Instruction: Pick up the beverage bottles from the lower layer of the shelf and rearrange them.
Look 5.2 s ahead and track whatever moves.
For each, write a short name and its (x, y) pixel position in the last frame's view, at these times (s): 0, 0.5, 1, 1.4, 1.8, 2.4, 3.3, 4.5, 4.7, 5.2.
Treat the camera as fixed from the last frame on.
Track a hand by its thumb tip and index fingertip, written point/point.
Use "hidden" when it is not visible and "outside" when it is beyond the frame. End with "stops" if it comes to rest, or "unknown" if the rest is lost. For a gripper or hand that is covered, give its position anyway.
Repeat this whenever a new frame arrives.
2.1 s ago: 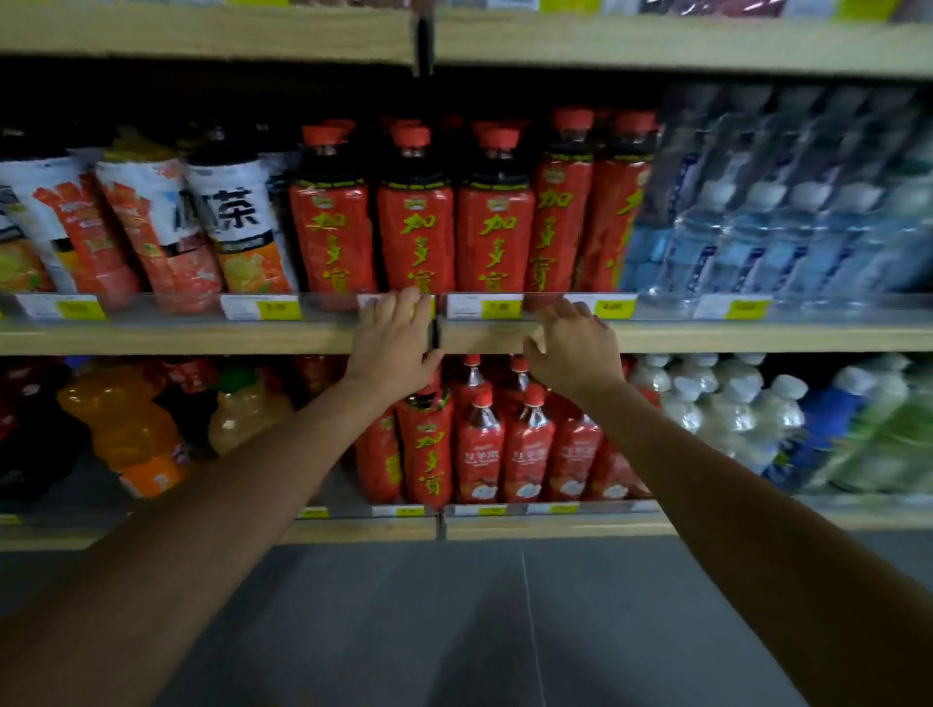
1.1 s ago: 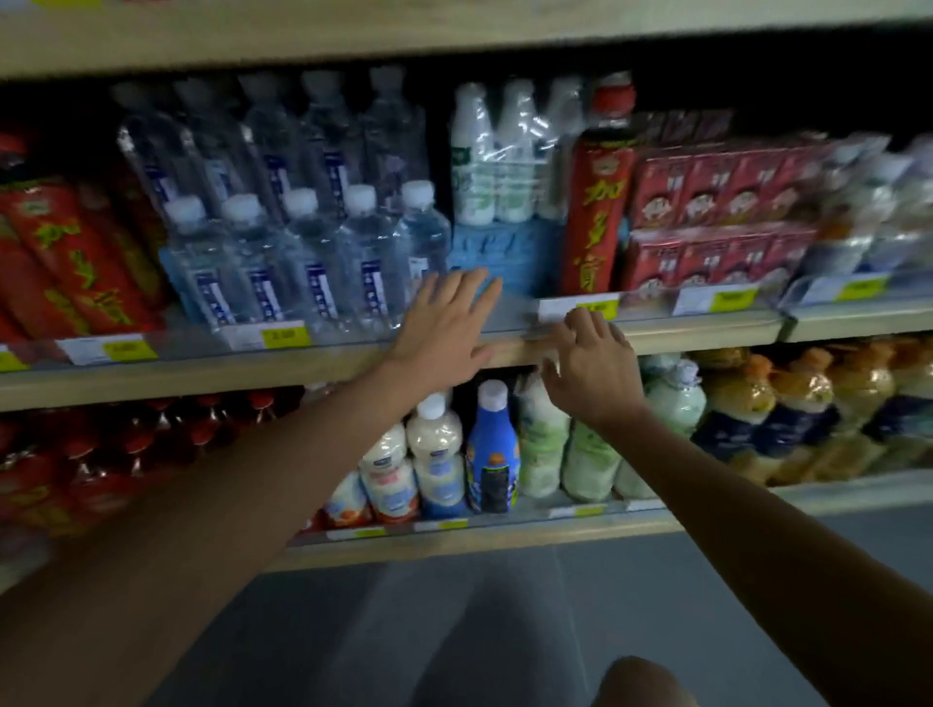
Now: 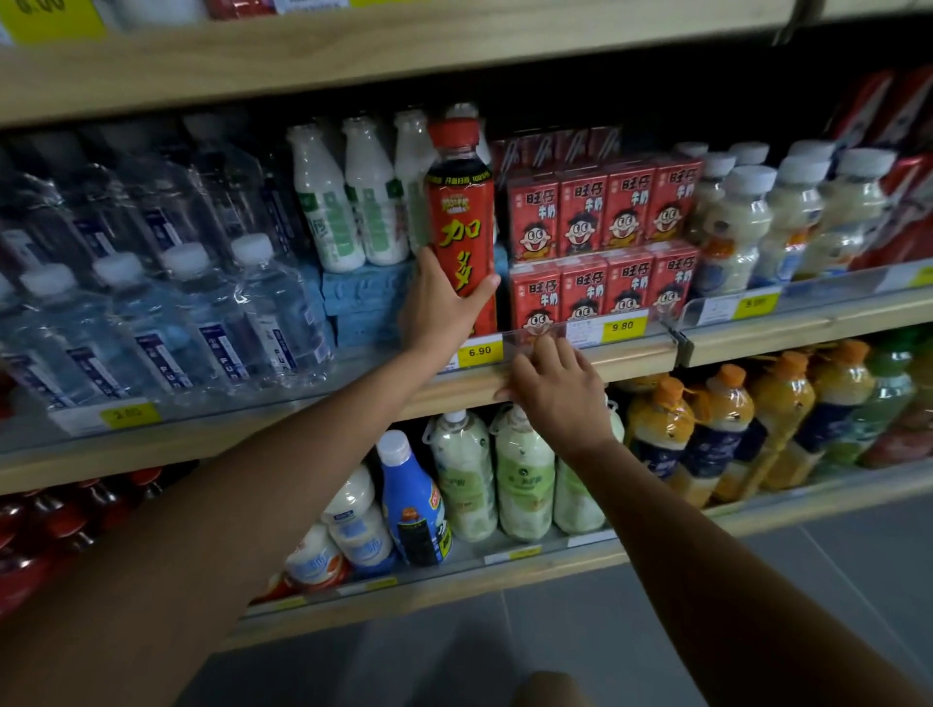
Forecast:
red herbal tea bottle: (462, 233) (418, 231) (237, 293) (6, 336) outside outside outside (31, 381) stops
left hand: (494, 271)/(442, 251) (453, 282)/(397, 236) (268, 354)/(210, 315) (45, 390)/outside outside outside outside (209, 670)/(184, 622) (210, 661)/(192, 612) outside
right hand: (503, 390)/(536, 377) (505, 397)/(529, 367) (323, 413)/(341, 390) (194, 430)/(212, 410) (219, 431)/(212, 412) (214, 447)/(215, 428) (221, 443)/(221, 427) (245, 623)/(272, 583) (249, 636)/(278, 597) (32, 613)/(123, 551)

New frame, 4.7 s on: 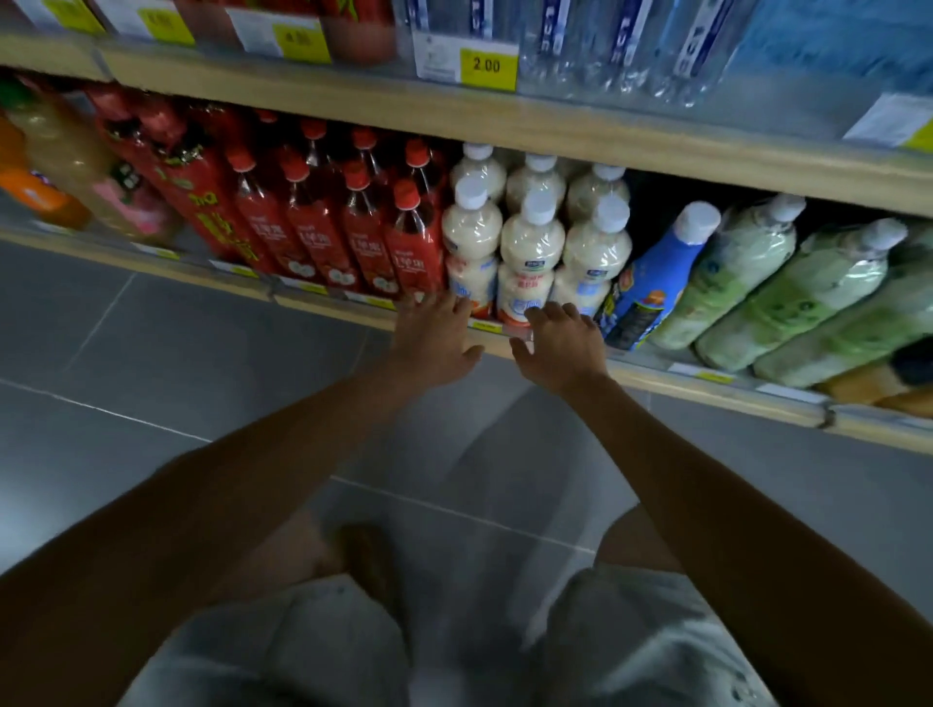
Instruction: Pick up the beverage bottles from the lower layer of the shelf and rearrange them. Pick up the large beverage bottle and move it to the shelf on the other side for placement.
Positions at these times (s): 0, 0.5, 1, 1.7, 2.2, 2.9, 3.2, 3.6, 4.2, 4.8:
left hand: (481, 342)/(464, 300) (496, 208)/(463, 139) unknown
right hand: (514, 338)/(533, 319) (558, 239)/(581, 216) unknown

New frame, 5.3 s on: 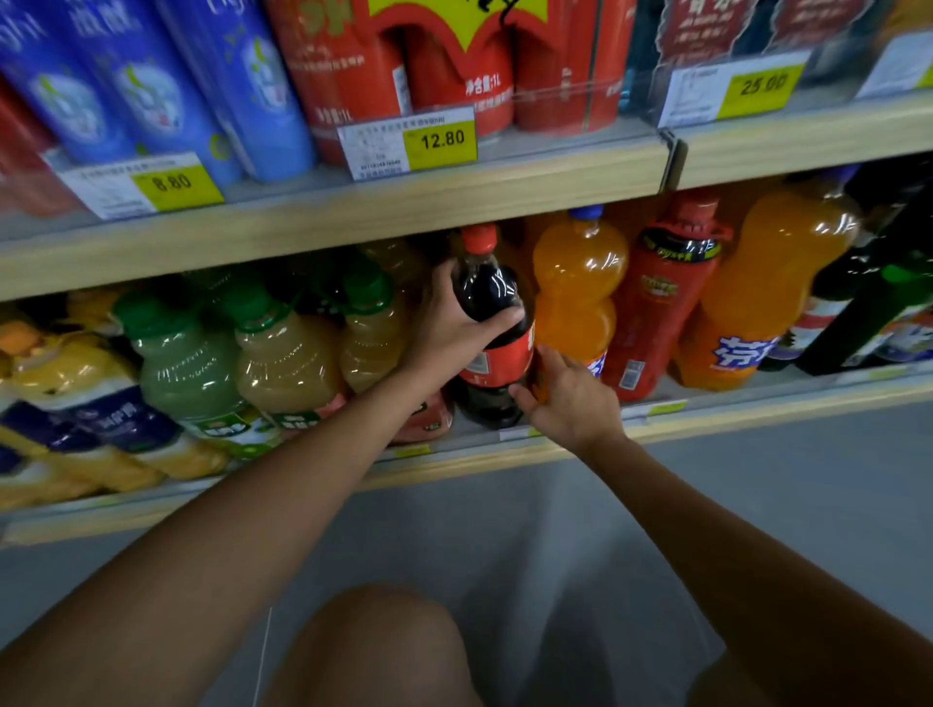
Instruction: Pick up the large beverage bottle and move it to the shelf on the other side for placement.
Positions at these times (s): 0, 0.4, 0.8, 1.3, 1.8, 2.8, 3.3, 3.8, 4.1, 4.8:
large cola bottle with red label: (491, 329) (484, 351) (486, 374) (477, 359) (495, 444) (583, 557) hidden hidden hidden hidden
left hand: (519, 312)/(467, 263) (508, 346)/(459, 285) (495, 338)/(476, 306) (451, 262)/(451, 275) (419, 319)/(436, 350) (566, 516)/(536, 496) unknown
right hand: (511, 384)/(535, 350) (474, 401)/(519, 333) (472, 422)/(512, 348) (468, 420)/(521, 314) (497, 525)/(526, 377) (586, 685)/(611, 523) unknown

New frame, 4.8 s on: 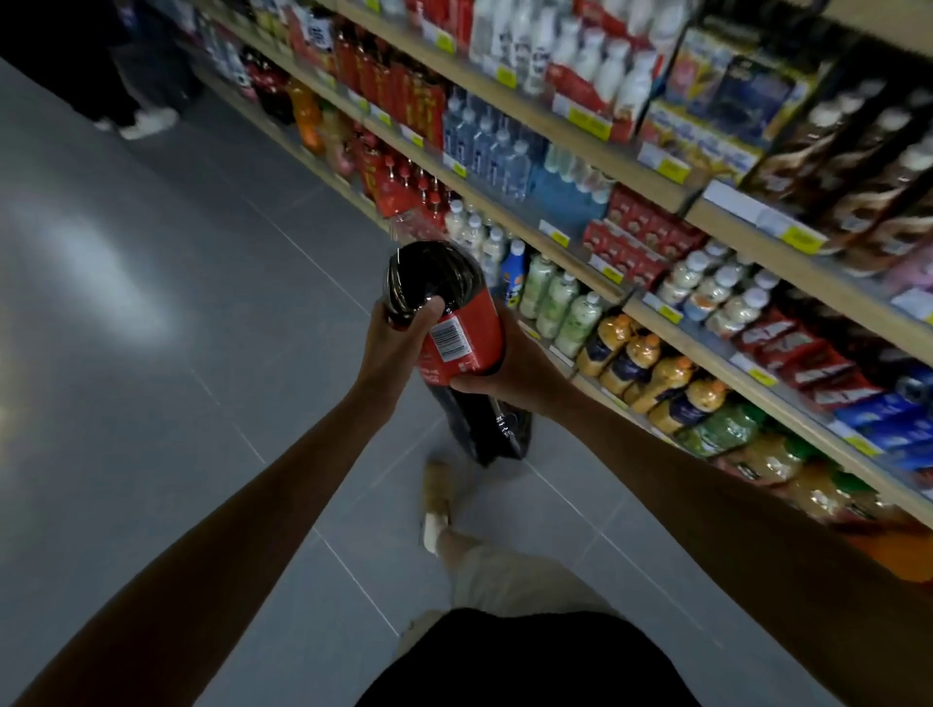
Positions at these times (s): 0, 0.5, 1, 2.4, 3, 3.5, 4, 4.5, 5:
large cola bottle with red label: (455, 335) (216, 187) (69, 81) outside (197, 27) (241, 88) (263, 90) (271, 82) (277, 85)
left hand: (443, 300)/(441, 283) (193, 160)/(192, 175) (49, 61)/(54, 83) outside (201, 23)/(203, 17) (242, 79)/(242, 73) (263, 86)/(268, 80) (269, 85)/(275, 76) (272, 89)/(283, 79)
right hand: (448, 388)/(474, 304) (229, 234)/(246, 184) (82, 119)/(108, 87) outside (190, 46)/(226, 42) (238, 104)/(264, 96) (254, 99)/(280, 97) (262, 89)/(288, 85) (271, 94)/(293, 88)

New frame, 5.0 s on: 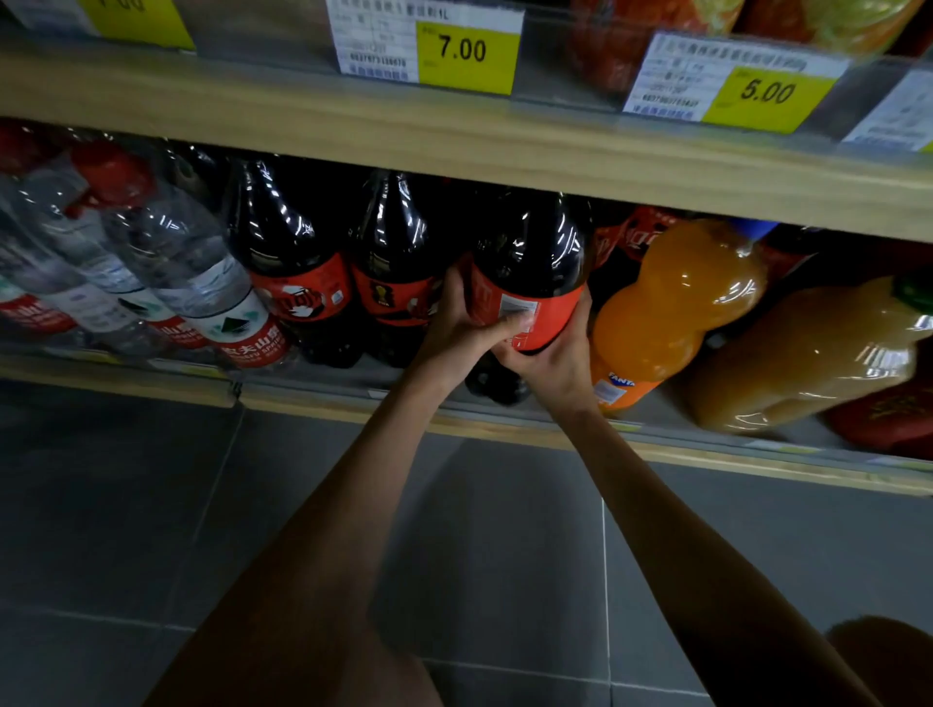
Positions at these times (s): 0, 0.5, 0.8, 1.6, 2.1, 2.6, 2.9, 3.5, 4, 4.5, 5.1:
large cola bottle with red label: (525, 292) (524, 303) (516, 303) (509, 300) (506, 305) (511, 315) stops
large juice bottle with green cap and handle: (805, 354) (805, 354) (805, 354) (805, 354) (805, 354) (805, 354) (805, 354) (805, 354) (811, 351) (790, 346) (828, 363)
left hand: (533, 321)/(484, 251) (530, 337)/(493, 269) (518, 332)/(471, 271) (488, 343)/(458, 300) (487, 384)/(457, 336) (540, 448)/(522, 394) (601, 435)/(578, 378) (721, 437)/(695, 383) (809, 408)/(757, 308) (781, 400)/(735, 318) (857, 380)/(780, 327)
right hand: (487, 333)/(560, 266) (479, 349)/(563, 298) (476, 354)/(560, 314) (481, 357)/(551, 311) (508, 383)/(550, 325) (609, 439)/(622, 398) (689, 426)/(697, 386) (773, 445)/(784, 421) (804, 417)/(836, 405) (771, 402)/(822, 357) (841, 393)/(855, 349)

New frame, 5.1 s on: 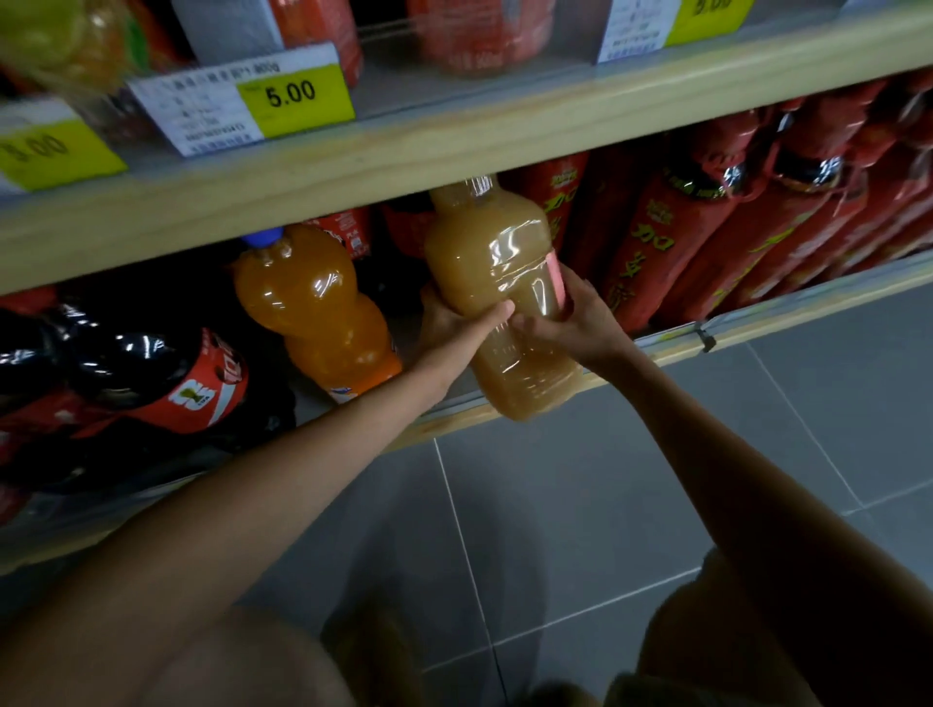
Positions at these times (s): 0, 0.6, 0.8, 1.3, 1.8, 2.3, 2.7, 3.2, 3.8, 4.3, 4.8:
large juice bottle with green cap and handle: (503, 296) (554, 425) (561, 431) (576, 470) hidden hidden hidden hidden hidden hidden hidden
left hand: (514, 306)/(459, 278) (565, 413)/(534, 393) (565, 418)/(539, 401) (568, 465)/(544, 462) unknown
right hand: (508, 323)/(527, 271) (562, 418)/(587, 369) (565, 422)/(598, 389) (593, 470)/(638, 432) unknown

